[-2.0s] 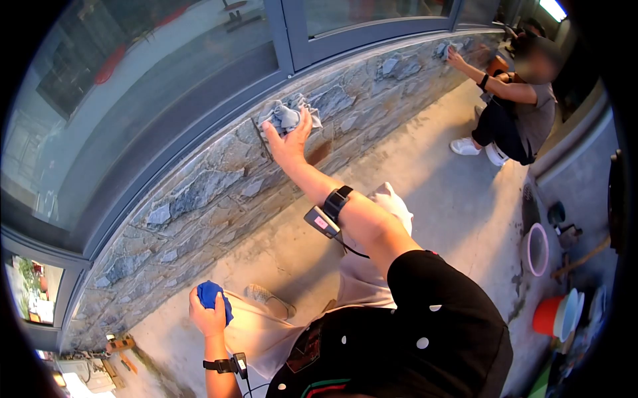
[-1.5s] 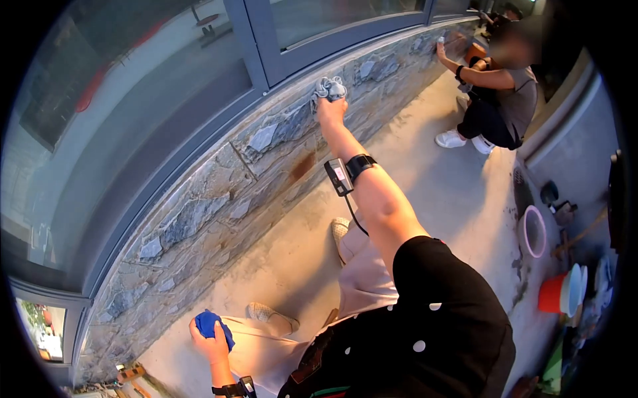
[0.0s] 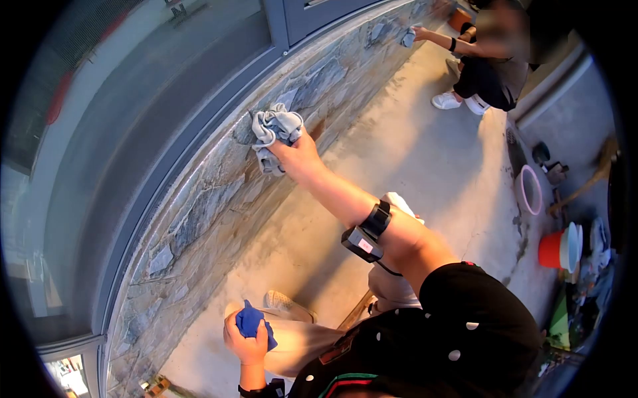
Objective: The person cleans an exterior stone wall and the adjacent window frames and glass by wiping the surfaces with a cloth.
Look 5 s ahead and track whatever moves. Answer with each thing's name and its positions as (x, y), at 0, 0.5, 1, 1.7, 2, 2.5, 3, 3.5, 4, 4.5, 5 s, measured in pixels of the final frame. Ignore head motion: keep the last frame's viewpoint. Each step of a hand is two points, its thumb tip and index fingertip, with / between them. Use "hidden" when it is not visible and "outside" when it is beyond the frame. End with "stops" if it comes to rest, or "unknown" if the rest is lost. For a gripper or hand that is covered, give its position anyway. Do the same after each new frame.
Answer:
gray cloth: (275, 133) (325, 185) (314, 248) (272, 293) (255, 290) (254, 282) (251, 265) (247, 272) (264, 310) (233, 302) (228, 311)
blue cloth: (254, 324) (322, 354) outside outside hidden hidden hidden hidden hidden hidden hidden
small wooden stool: (357, 311) (357, 311) hidden hidden hidden (338, 331) (329, 324) (316, 335) (324, 335) (314, 335) (309, 340)
left hand: (262, 322)/(241, 313) (330, 352)/(311, 345) (282, 396)/(262, 396) outside (286, 388)/(288, 376) (256, 356)/(258, 348) (239, 335)/(241, 331) (231, 326)/(231, 320) (241, 379)/(241, 372) (227, 375)/(229, 372) outside
right hand: (262, 134)/(271, 121) (318, 185)/(316, 171) (306, 248)/(299, 239) (265, 284)/(258, 286) (247, 280)/(241, 284) (254, 278)/(247, 277) (249, 263)/(244, 261) (245, 269)/(239, 266) (261, 306)/(254, 304) (232, 300)/(225, 301) (225, 305)/(214, 302)

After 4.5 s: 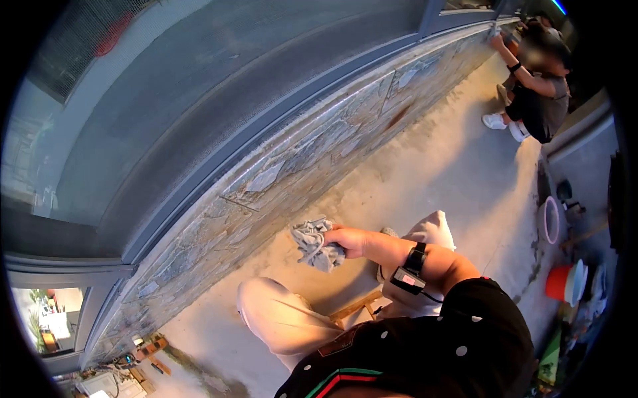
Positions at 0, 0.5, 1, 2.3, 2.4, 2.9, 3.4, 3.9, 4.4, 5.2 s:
gray cloth: (317, 245) (323, 247) (328, 219) (277, 176) (266, 203) (284, 189) (308, 157) (369, 111) (257, 192) (308, 170)
blue cloth: hidden hidden outside (291, 275) (288, 268) (284, 269) (286, 265) (288, 267) (290, 259) (273, 234)
small wooden stool: (356, 306) (347, 314) stops
left hand: (262, 337)/(262, 335) outside outside/(256, 394) (301, 274)/(294, 248) (294, 261)/(281, 228) (285, 269)/(276, 219) (294, 255)/(288, 235) (294, 265)/(287, 243) (296, 256)/(288, 233) (279, 229)/(256, 202)
right hand: (317, 243)/(307, 243) (325, 238)/(309, 236) (326, 215)/(316, 210) (296, 179)/(296, 157) (282, 207)/(278, 185) (293, 176)/(294, 164) (308, 154)/(318, 151) (370, 103)/(376, 104) (278, 192)/(263, 183) (318, 156)/(311, 156)

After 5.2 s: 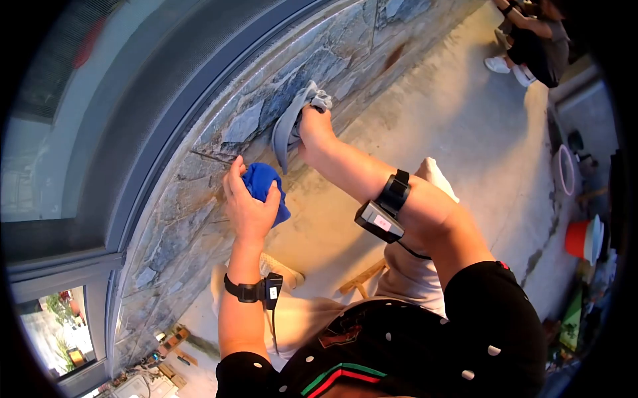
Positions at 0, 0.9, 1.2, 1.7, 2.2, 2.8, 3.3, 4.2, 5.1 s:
gray cloth: (298, 115) (304, 111) (347, 75) (256, 171) (296, 140) (312, 132) (261, 190) (252, 202) (285, 140)
blue cloth: (265, 191) (300, 224) (296, 233) (299, 248) (296, 255) (291, 260) (290, 259) (288, 261) (284, 258)
left hand: (272, 184)/(239, 156) (302, 226)/(303, 202) (299, 236)/(299, 212) (302, 251)/(305, 228) (299, 256)/(298, 237) (290, 261)/(287, 245) (289, 261)/(286, 247) (288, 261)/(284, 246) (284, 258)/(282, 239)
right hand: (307, 98)/(301, 101) (315, 85)/(302, 80) (346, 63)/(342, 63) (264, 147)/(248, 143) (294, 128)/(282, 125) (314, 117)/(303, 111) (261, 174)/(250, 173) (253, 187)/(241, 186) (285, 123)/(276, 120)

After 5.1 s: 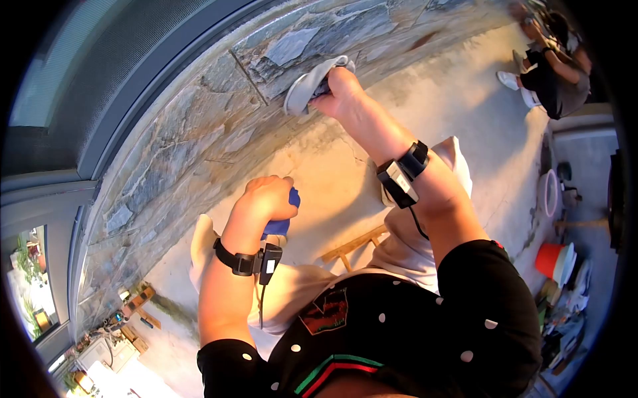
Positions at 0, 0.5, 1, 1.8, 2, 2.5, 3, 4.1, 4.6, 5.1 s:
gray cloth: (313, 83) (286, 69) outside (406, 23) (361, 32) (423, 5) (388, 48) (462, 68) (461, 56) outside
blue cloth: (286, 211) (290, 181) (295, 181) (302, 177) (303, 177) (297, 183) (293, 195) (425, 189) (411, 185) (410, 188)
left hand: (288, 210)/(286, 190) (293, 178)/(290, 147) (300, 179)/(298, 148) (308, 174)/(301, 146) (309, 174)/(302, 146) (304, 179)/(299, 151) (309, 190)/(297, 166) (437, 194)/(437, 173) (419, 186)/(417, 166) (414, 188)/(414, 169)
right hand: (319, 64)/(308, 60) (281, 94)/(279, 70) outside (403, 18)/(410, 21) (351, 31)/(378, 24) (418, 3)/(423, 2) (402, 29)/(393, 29) (472, 62)/(466, 60) (469, 51)/(465, 47) outside

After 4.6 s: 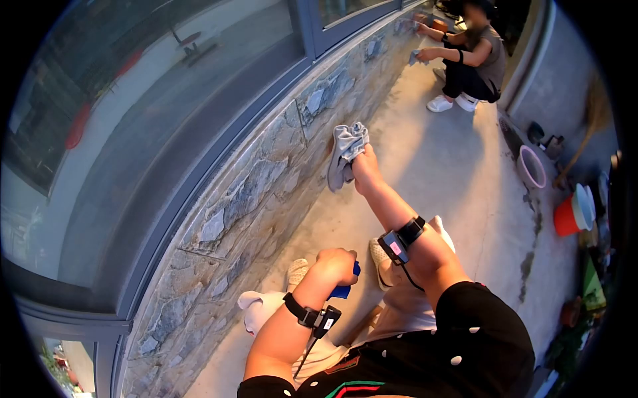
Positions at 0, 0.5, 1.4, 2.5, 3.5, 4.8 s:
gray cloth: (346, 149) (329, 83) (321, 106) (331, 142) (305, 201) (294, 234)
blue cloth: (347, 280) (344, 283) (334, 288) (331, 293) (328, 298) (317, 291)
left hand: (351, 278)/(348, 262) (346, 282)/(344, 266) (337, 284)/(334, 269) (333, 287)/(330, 272) (325, 282)/(325, 274) (317, 281)/(310, 274)
right hand: (348, 141)/(348, 137) (331, 89)/(335, 84) (325, 106)/(327, 94) (322, 140)/(325, 143) (305, 197)/(300, 198) (289, 231)/(287, 231)

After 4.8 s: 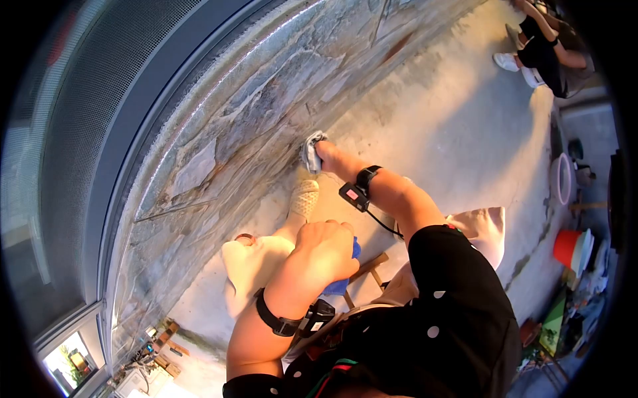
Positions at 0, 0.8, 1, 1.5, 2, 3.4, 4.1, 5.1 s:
gray cloth: (312, 151) (278, 189) (306, 148) (286, 166) (364, 83) (512, 168) hidden hidden
blue cloth: (345, 271) (346, 269) (346, 279) (369, 272) (394, 254) (338, 290) (268, 312) (254, 314)
left hand: (348, 258)/(338, 240) (349, 256)/(340, 241) (349, 261)/(342, 248) (375, 278)/(381, 241) (399, 265)/(402, 222) (359, 284)/(345, 248) (283, 321)/(282, 288) (268, 320)/(261, 286)
right hand: (306, 145)/(305, 146) (272, 184)/(266, 187) (301, 135)/(292, 142) (281, 159)/(272, 158) (360, 72)/(348, 70) (523, 167)/(518, 125) unknown

